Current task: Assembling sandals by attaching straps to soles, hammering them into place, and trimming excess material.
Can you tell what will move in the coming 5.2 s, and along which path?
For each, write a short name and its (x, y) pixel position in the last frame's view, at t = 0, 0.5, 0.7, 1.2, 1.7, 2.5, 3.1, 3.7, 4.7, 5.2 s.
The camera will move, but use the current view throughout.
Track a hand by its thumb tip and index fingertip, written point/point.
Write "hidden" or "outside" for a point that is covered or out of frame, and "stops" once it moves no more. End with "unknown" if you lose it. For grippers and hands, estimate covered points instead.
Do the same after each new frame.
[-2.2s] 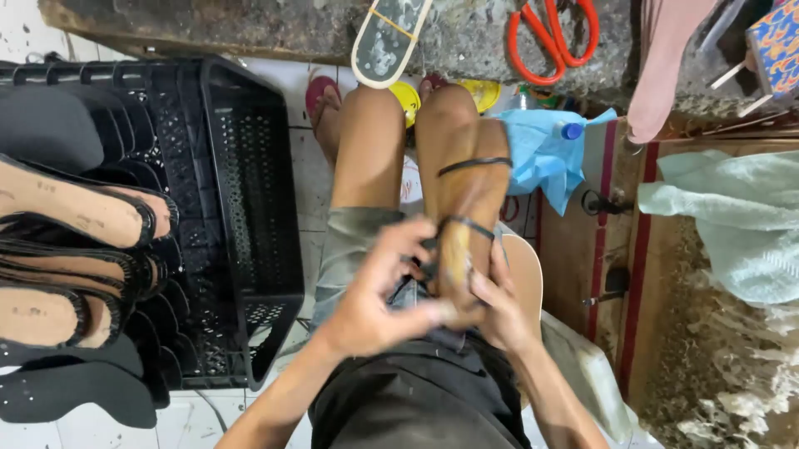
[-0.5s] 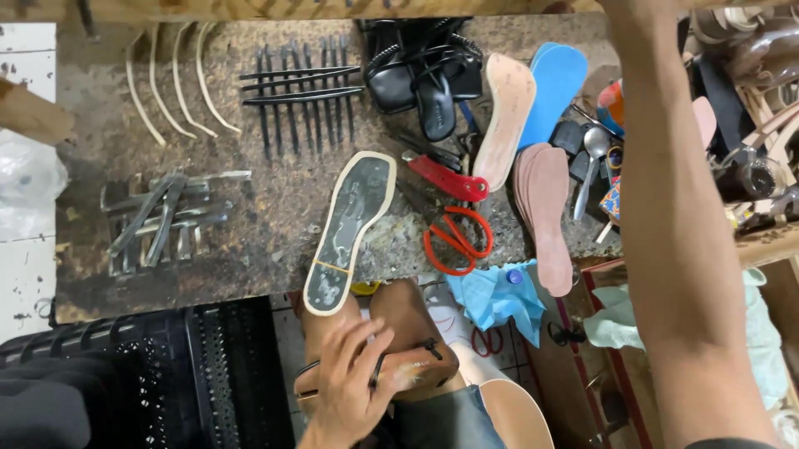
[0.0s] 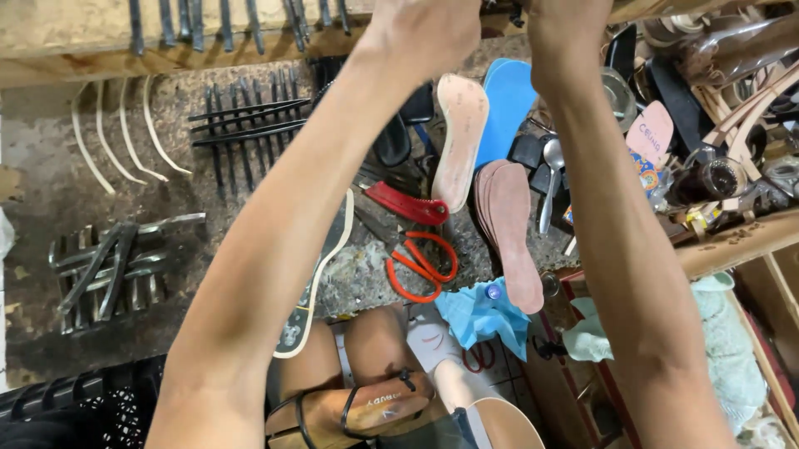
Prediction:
wooden shoe last with strappy sandal: (350, 409) (350, 409) (350, 409) (353, 445) outside outside outside outside (346, 418) (350, 415)
black braided strap: hidden (529, 269) (497, 353) outside outside outside outside outside outside outside

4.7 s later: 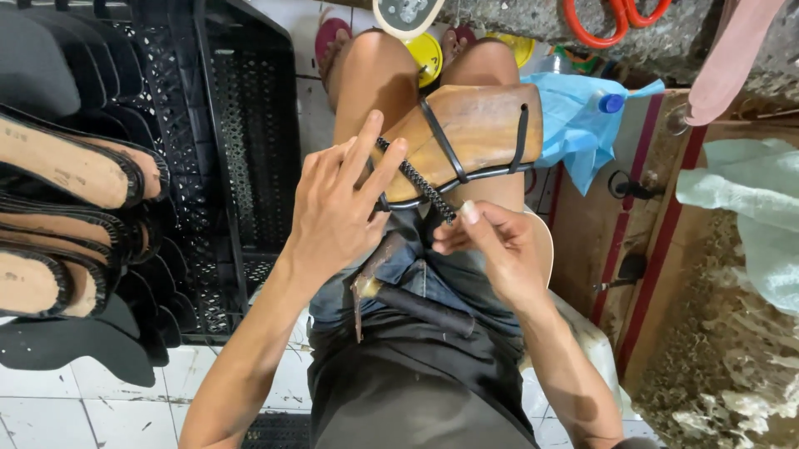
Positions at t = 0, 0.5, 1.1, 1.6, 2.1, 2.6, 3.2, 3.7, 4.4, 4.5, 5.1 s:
wooden shoe last with strappy sandal: (449, 143) (453, 143) (442, 139) (450, 145) (454, 147) (448, 141) (446, 140) (447, 138) (447, 130) (449, 127) (450, 115)
black braided strap: (418, 181) (409, 181) (407, 178) (398, 181) (406, 181) (410, 176) (412, 176) (407, 169) (408, 161) (409, 158) (408, 147)
left hand: (378, 198)/(406, 144) (374, 201)/(400, 137) (370, 198)/(400, 151) (369, 197)/(402, 159) (385, 191)/(407, 158) (378, 185)/(406, 153) (377, 186)/(407, 153) (375, 188)/(391, 149) (381, 185)/(392, 138) (381, 186)/(394, 136) (393, 178)/(395, 122)
right hand: (466, 209)/(450, 230) (442, 219)/(436, 233) (494, 201)/(487, 220) outside (662, 382)/(581, 352) (445, 207)/(436, 230) (447, 202)/(434, 223) (441, 218)/(434, 231) (429, 202)/(423, 210) (425, 196)/(418, 203) (416, 167)/(422, 123)

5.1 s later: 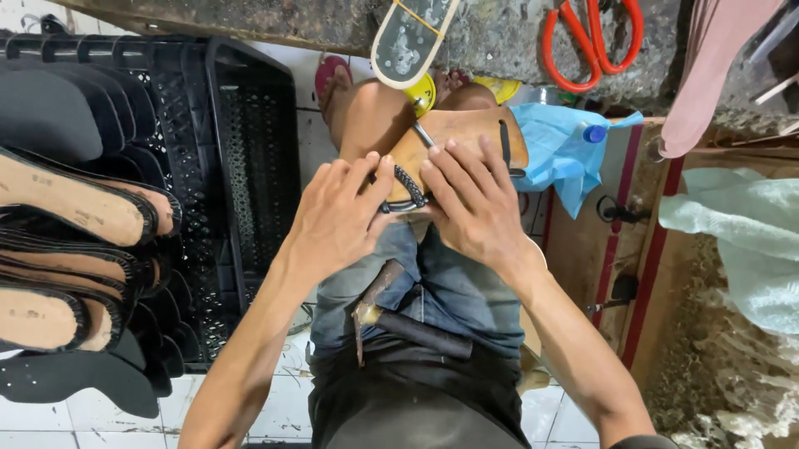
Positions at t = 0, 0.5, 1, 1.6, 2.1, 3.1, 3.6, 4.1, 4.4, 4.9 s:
wooden shoe last with strappy sandal: (443, 156) (440, 161) (424, 238) (444, 209) (452, 183) (425, 191) (451, 222) (462, 188) (461, 187) (458, 180)
black braided strap: (406, 182) (404, 179) (413, 232) hidden hidden hidden (422, 216) (472, 216) (467, 212) (467, 208)
thin smooth black strap: hidden hidden hidden hidden hidden outside (477, 292) (504, 292) (458, 235) (457, 218)
left hand: (392, 211)/(393, 161) (388, 211)/(394, 162) (363, 257)/(295, 207) (438, 235)/(480, 217) (460, 198)/(447, 164) (452, 212)/(448, 170) (492, 274)/(486, 281) (425, 200)/(456, 185) (412, 205)/(442, 195) (415, 206)/(443, 207)
right hand: (413, 203)/(418, 163) (409, 207)/(418, 172) (481, 256)/(489, 243) (556, 185)/(556, 174) unknown

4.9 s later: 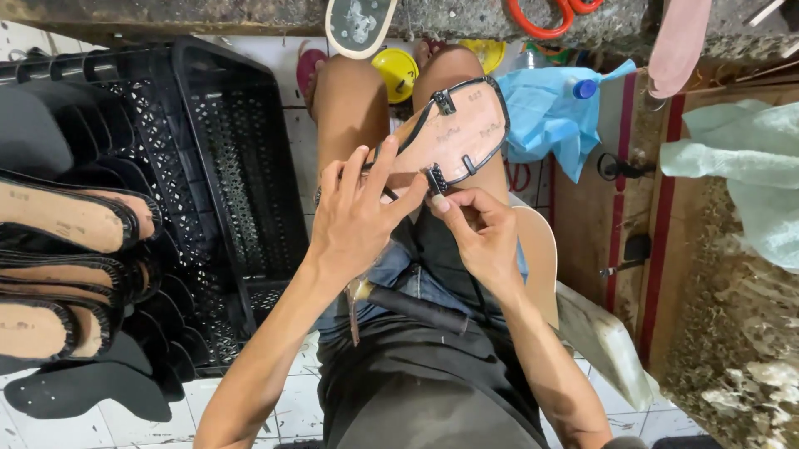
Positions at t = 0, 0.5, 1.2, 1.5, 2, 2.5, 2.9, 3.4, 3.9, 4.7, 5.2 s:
wooden shoe last with strappy sandal: (424, 147) (425, 141) (431, 116) (439, 108) (419, 145) (426, 234) (436, 265) (445, 211) (428, 180) (422, 185) (414, 176)
black braided strap: (437, 176) (437, 169) (440, 152) (449, 144) (419, 169) (426, 230) (449, 241) (467, 203) (466, 172) (463, 174) (455, 161)
thin smooth black strap: (436, 191) (436, 191) (444, 200) (446, 198) (444, 224) (439, 266) (431, 274) (433, 228) (416, 210) (412, 207) (400, 191)
left hand: (387, 182)/(416, 180) (387, 182)/(426, 177) (376, 166)/(433, 153) (389, 160)/(440, 143) (409, 217)/(392, 154) (398, 296)/(384, 211) (395, 293)/(395, 235) (412, 262)/(426, 227) (401, 219)/(410, 166) (399, 224)/(406, 170) (382, 234)/(394, 159)
right hand: (437, 197)/(438, 201) (441, 195)/(442, 199) (446, 215)/(447, 221) (451, 212)/(450, 221) (489, 268)/(480, 271) (506, 300)/(497, 308) (461, 305)/(463, 313) (434, 242)/(426, 251) (431, 251)/(427, 249) (413, 242)/(410, 249) (401, 221)/(407, 229)

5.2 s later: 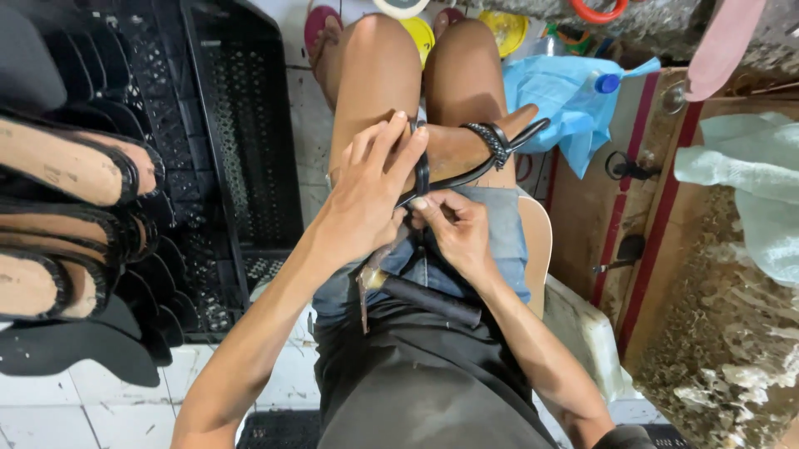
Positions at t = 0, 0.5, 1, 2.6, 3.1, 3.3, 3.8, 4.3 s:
wooden shoe last with strappy sandal: (443, 153) (441, 138) (437, 130) (448, 120) (450, 120) (450, 117) (453, 124) (447, 135)
black braided strap: (488, 142) (489, 125) (465, 157) hidden (468, 145) (467, 147) (466, 157) (463, 166)
thin smooth black strap: (422, 168) (418, 157) (419, 136) hidden hidden hidden hidden hidden
cobbler's hammer with black handle: (406, 291) (406, 291) (465, 247) (524, 197) (628, 308) (562, 187) (723, 202) (548, 161)
left hand: (397, 211)/(423, 133) (397, 197)/(420, 116) (382, 179)/(386, 125) (422, 111)/(443, 83) (397, 142)/(443, 82) (398, 138)/(439, 83) (406, 123)/(448, 83) (417, 129)/(456, 84)
right hand: (419, 199)/(424, 209) (414, 202)/(439, 205) (433, 281)/(430, 245) (496, 224)/(497, 207) (589, 278)/(568, 265) (540, 211)/(518, 243) (557, 166)/(547, 190) (541, 166)/(539, 199)

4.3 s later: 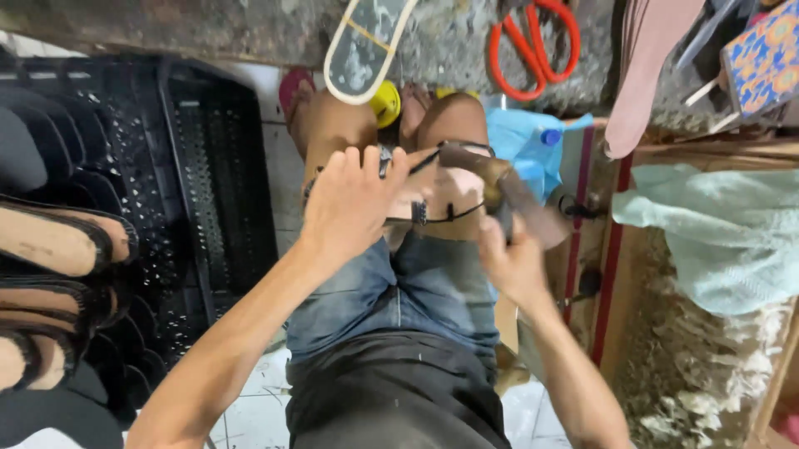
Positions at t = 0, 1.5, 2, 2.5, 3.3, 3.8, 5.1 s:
wooden shoe last with strappy sandal: (402, 185) (414, 181) (469, 294) (429, 318) (353, 281) (340, 289) (376, 215)
black braided strap: (418, 212) (416, 211) (499, 327) (459, 352) (327, 257) (313, 221) (441, 207)
thin smooth black strap: hidden hidden hidden hidden (367, 277) (329, 254) (378, 207)
cobbler's hammer with black handle: (499, 200) (364, 322) hidden hidden hidden hidden (361, 315)
left hand: (376, 179)/(405, 143) (370, 218)/(405, 143) (391, 348)/(401, 252) (392, 346)/(375, 274) (326, 311)/(373, 240) (288, 285)/(371, 255) (205, 14)/(220, 20)
right hand: (489, 209)/(492, 236) (377, 331)/(401, 304) (464, 354)/(417, 285) (425, 363)/(415, 292) (414, 347)/(429, 300) (414, 336)/(410, 302) (438, 227)/(441, 189)

